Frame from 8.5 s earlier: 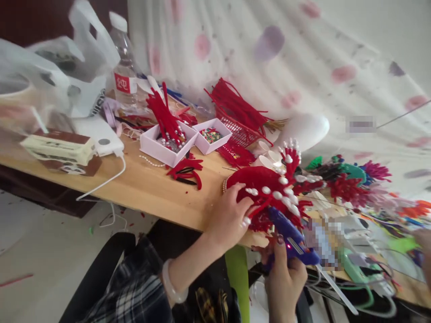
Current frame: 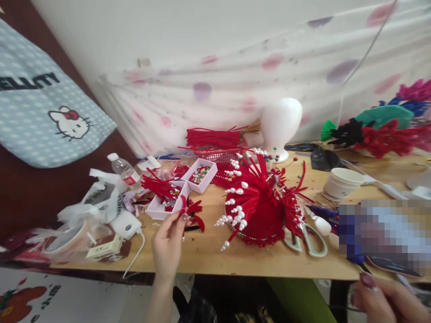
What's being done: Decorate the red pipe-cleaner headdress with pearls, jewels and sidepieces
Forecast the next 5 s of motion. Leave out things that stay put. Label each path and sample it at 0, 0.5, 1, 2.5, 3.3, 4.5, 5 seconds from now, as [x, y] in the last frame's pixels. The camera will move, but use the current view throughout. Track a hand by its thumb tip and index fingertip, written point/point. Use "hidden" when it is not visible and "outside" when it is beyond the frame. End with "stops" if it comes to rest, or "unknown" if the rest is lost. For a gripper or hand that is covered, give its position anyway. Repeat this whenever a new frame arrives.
red fern-shaped jeweled sidepiece: [184, 206] [183, 212] [203, 240] [227, 263] [245, 272] hidden hidden
left hand: [184, 215]/[183, 213] [182, 212]/[187, 217] [193, 241]/[204, 246] [227, 268]/[224, 280] [243, 277]/[245, 300] unknown

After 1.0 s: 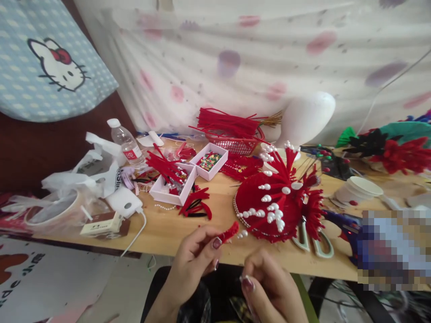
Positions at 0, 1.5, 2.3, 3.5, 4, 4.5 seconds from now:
red fern-shaped jeweled sidepiece: [228, 234] [256, 263] [270, 272] hidden hidden hidden
left hand: [219, 236]/[225, 240] [259, 270]/[249, 279] [270, 278]/[266, 299] unknown

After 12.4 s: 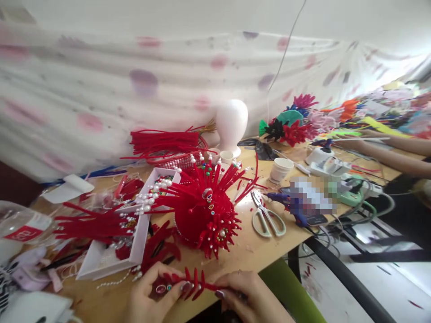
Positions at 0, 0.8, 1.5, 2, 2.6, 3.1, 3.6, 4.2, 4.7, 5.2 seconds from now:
red fern-shaped jeweled sidepiece: [189, 284] [190, 282] [193, 257] [169, 259] [181, 253] [199, 250] [179, 268] [175, 270] [179, 269] [181, 268]
left hand: [188, 276]/[178, 282] [188, 282]/[181, 288] [156, 278]/[156, 270] [171, 271]/[177, 269] [162, 271]/[168, 282] [195, 269]/[200, 278] [146, 269]/[152, 279] [160, 249]/[173, 245] [156, 247]/[154, 242] [60, 297]/[61, 279]
right hand: [217, 289]/[208, 299] [212, 282]/[204, 290] [208, 272]/[205, 278] [183, 284]/[176, 283] [190, 272]/[188, 277] [201, 288]/[200, 293] [183, 289]/[185, 313] [187, 293]/[191, 318] [189, 288]/[196, 312] [187, 285]/[196, 311]

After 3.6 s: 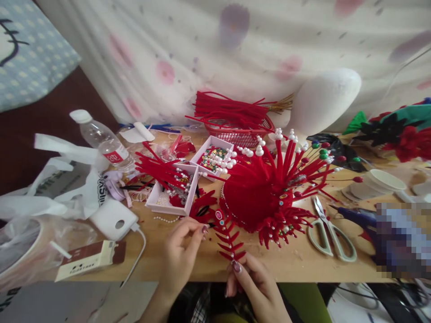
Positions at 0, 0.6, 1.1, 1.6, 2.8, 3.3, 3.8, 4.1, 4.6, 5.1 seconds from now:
red fern-shaped jeweled sidepiece: [228, 239] [230, 241] [232, 242] [230, 240] [231, 246] [221, 271] [215, 234] [214, 233] [221, 223] [218, 226]
left hand: [202, 226]/[206, 237] [223, 216]/[231, 217] [216, 212]/[209, 206] [146, 218]/[146, 204] [168, 209]/[157, 185] [197, 222]/[203, 223] [231, 260]/[225, 239] [227, 246]/[220, 238] [229, 250]/[227, 244] [223, 242]/[224, 247]
right hand: [234, 261]/[228, 279] [238, 266]/[234, 287] [242, 264]/[239, 285] [240, 260]/[240, 284] [242, 264]/[245, 290] [233, 295]/[230, 317] [229, 257]/[227, 272] [234, 257]/[227, 270] [236, 254]/[229, 265] [236, 254]/[229, 268]

